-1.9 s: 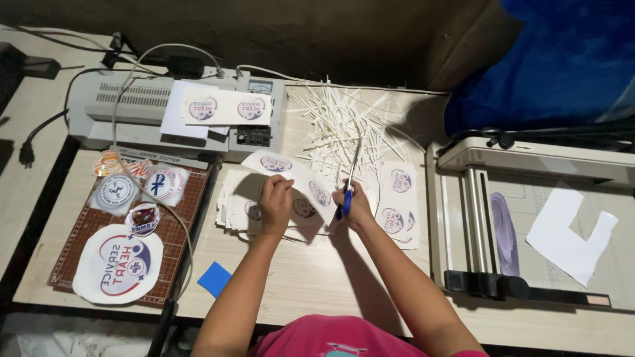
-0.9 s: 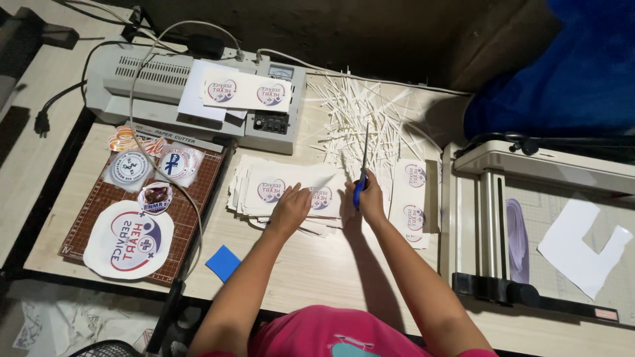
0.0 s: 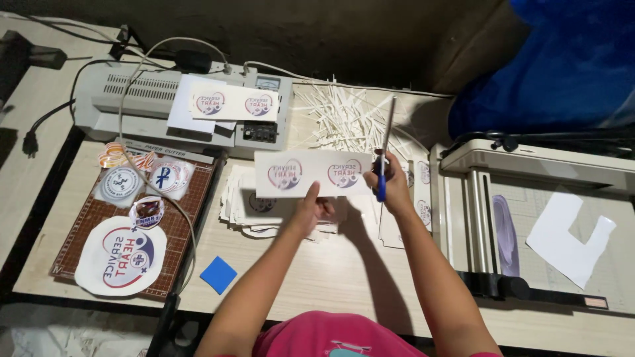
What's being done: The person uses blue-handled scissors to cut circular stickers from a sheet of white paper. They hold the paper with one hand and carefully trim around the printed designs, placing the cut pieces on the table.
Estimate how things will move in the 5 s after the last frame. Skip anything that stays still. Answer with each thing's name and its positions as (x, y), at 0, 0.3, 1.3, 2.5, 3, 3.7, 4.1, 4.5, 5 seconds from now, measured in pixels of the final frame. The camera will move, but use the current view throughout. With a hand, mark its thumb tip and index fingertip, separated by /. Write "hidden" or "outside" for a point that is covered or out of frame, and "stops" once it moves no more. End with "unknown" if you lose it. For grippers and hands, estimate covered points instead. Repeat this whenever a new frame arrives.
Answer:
blue-handled scissors: (383, 159) (380, 190) (364, 191) (382, 148) (358, 201) (349, 205) (350, 203) (356, 195) (359, 193)
white sheet with two heart logos: (315, 174) (308, 150) (313, 154) (339, 169) (319, 127) (320, 126) (322, 126) (329, 130) (337, 135)
left hand: (322, 186)/(332, 196) (311, 157)/(322, 171) (314, 159)/(325, 177) (332, 179)/(332, 185) (304, 140)/(302, 152) (303, 138)/(299, 152) (306, 139)/(304, 153) (312, 142)/(310, 152) (318, 148)/(318, 155)
right hand: (365, 174)/(376, 153) (374, 214)/(375, 182) (357, 211)/(353, 190) (358, 164)/(369, 143) (357, 223)/(352, 193) (345, 232)/(339, 209) (341, 224)/(340, 209) (347, 215)/(345, 198) (345, 213)/(347, 210)

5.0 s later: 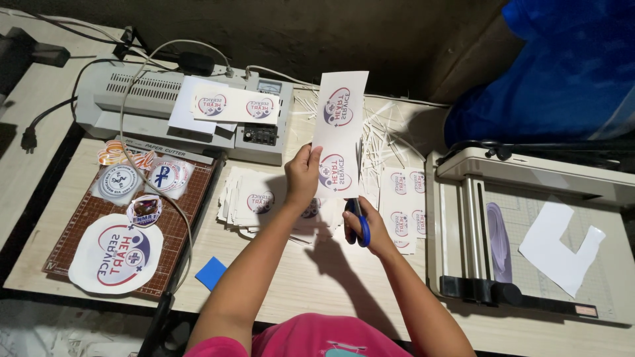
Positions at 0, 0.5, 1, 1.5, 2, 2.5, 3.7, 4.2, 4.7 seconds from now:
blue-handled scissors: (358, 194) (367, 187) (374, 184) (378, 177) (381, 172) (382, 168) (399, 151) (399, 154) (373, 172)
white sheet with two heart logos: (338, 137) (346, 146) (350, 150) (354, 157) (358, 161) (357, 165) (338, 177) (330, 156) (306, 154)
left hand: (320, 149)/(319, 156) (328, 156)/(329, 161) (332, 160)/(337, 164) (336, 166)/(337, 173) (339, 169)/(339, 178) (340, 174)/(336, 184) (300, 151)/(324, 167) (333, 182)/(344, 187) (324, 161)/(325, 189)
right hand: (344, 214)/(346, 211) (349, 201)/(347, 188) (351, 197)/(352, 178) (356, 189)/(359, 170) (360, 182)/(362, 163) (363, 177)/(365, 160) (378, 165)/(387, 149) (374, 163)/(389, 148) (361, 185)/(365, 166)

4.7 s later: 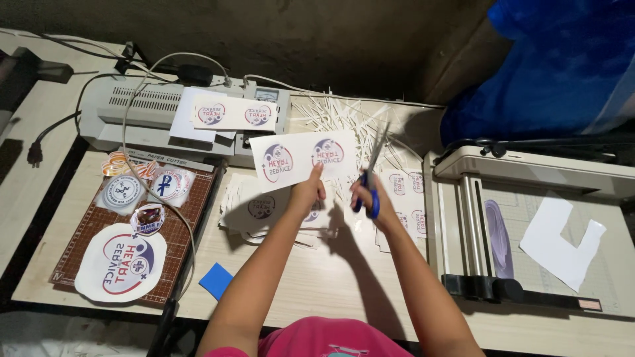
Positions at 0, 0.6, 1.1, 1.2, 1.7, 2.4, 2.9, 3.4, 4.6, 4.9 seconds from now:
blue-handled scissors: (369, 174) (357, 202) (359, 211) (361, 207) (362, 207) (371, 196) (397, 171) (360, 231) (355, 213) (362, 205)
white sheet with two heart logos: (303, 159) (304, 163) (309, 172) (313, 174) (313, 180) (322, 199) (350, 191) (330, 141) (336, 137) (343, 144)
left hand: (321, 165)/(323, 193) (324, 167)/(321, 196) (328, 176)/(325, 205) (331, 179)/(325, 209) (331, 187)/(325, 215) (330, 217)/(321, 231) (340, 205)/(339, 207) (319, 160)/(321, 163) (324, 155)/(322, 160) (331, 163)/(332, 166)
right hand: (357, 187)/(361, 168) (352, 225)/(347, 201) (351, 227)/(349, 214) (354, 226)/(350, 211) (354, 223)/(351, 212) (385, 207)/(357, 205) (371, 183)/(387, 163) (357, 258)/(351, 225) (347, 234)/(343, 218) (351, 223)/(348, 209)

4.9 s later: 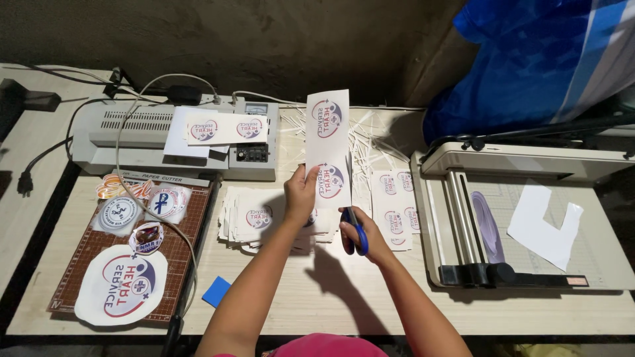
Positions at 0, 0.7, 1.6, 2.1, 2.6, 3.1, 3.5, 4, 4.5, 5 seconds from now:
blue-handled scissors: (350, 206) (358, 202) (367, 191) (358, 183) (372, 187) (410, 196) (414, 200) (401, 203) (418, 212) (403, 210)
white sheet with two heart logos: (327, 150) (337, 161) (346, 174) (338, 177) (312, 171) (381, 203) (375, 200) (378, 200) (390, 209) (392, 204)
left hand: (317, 168)/(319, 171) (326, 177)/(330, 178) (335, 188)/(337, 186) (328, 192)/(332, 192) (306, 184)/(310, 186) (373, 210)/(371, 216) (366, 209)/(370, 211) (369, 208)/(373, 209) (381, 217)/(373, 207) (387, 234)/(383, 220)
right hand: (341, 224)/(338, 212) (344, 217)/(343, 201) (355, 196)/(353, 184) (346, 190)/(345, 177) (351, 200)/(368, 183) (407, 208)/(417, 196) (414, 216)/(421, 200) (392, 215)/(405, 205) (404, 219)/(425, 206) (395, 223)/(412, 206)

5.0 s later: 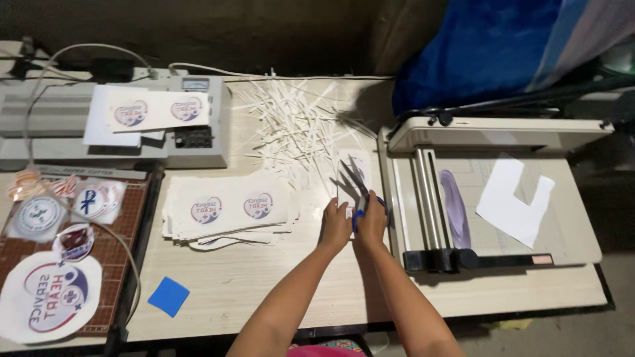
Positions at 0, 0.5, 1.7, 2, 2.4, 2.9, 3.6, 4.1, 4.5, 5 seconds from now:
blue-handled scissors: (364, 193) (367, 190) (303, 168) (276, 174) (276, 172) (283, 175) (284, 179) (287, 182) (285, 173) (317, 129)
white sheet with two heart logos: (355, 185) (353, 184) (331, 160) stops
white sheet with two heart logos: (232, 206) (232, 206) (232, 206) (232, 206) (232, 206) (232, 206) (232, 206) (228, 203) (234, 203) (267, 140)
left hand: (349, 218)/(345, 203) (347, 216)/(346, 202) (269, 195)/(267, 183) (256, 222)/(253, 194) (255, 221)/(253, 198) (256, 226)/(254, 198) (260, 221)/(255, 196) (260, 213)/(256, 198) (265, 219)/(260, 198) (289, 181)/(292, 179)
right hand: (356, 207)/(373, 189) (366, 212)/(378, 190) (301, 183)/(305, 162) (272, 191)/(279, 169) (269, 190)/(274, 171) (274, 189)/(279, 172) (271, 190)/(279, 179) (272, 193)/(281, 182) (281, 189)/(285, 175) (304, 148)/(313, 123)

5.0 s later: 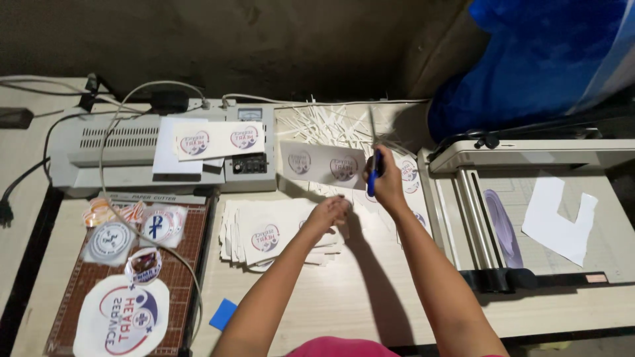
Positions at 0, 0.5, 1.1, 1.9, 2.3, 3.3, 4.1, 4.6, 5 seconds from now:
blue-handled scissors: (376, 154) (396, 151) (361, 184) (366, 176) (368, 176) (368, 183) (391, 147) (360, 194) (349, 203)
white sheet with two heart logos: (321, 165) (318, 144) (305, 136) (315, 144) (318, 148) (319, 156) (347, 162) (324, 119) (323, 115)
left hand: (347, 204)/(347, 202) (322, 154)/(329, 157) (310, 143)/(321, 147) (317, 151)/(332, 162) (321, 156)/(334, 168) (321, 163)/(330, 173) (330, 173)/(332, 175) (304, 137)/(307, 135) (303, 131)/(303, 131)
right hand: (363, 172)/(372, 148) (379, 164)/(392, 144) (354, 211)/(352, 181) (356, 195)/(353, 177) (356, 194)/(354, 176) (357, 194)/(357, 187) (366, 163)/(379, 145) (352, 211)/(355, 192) (346, 230)/(338, 206)

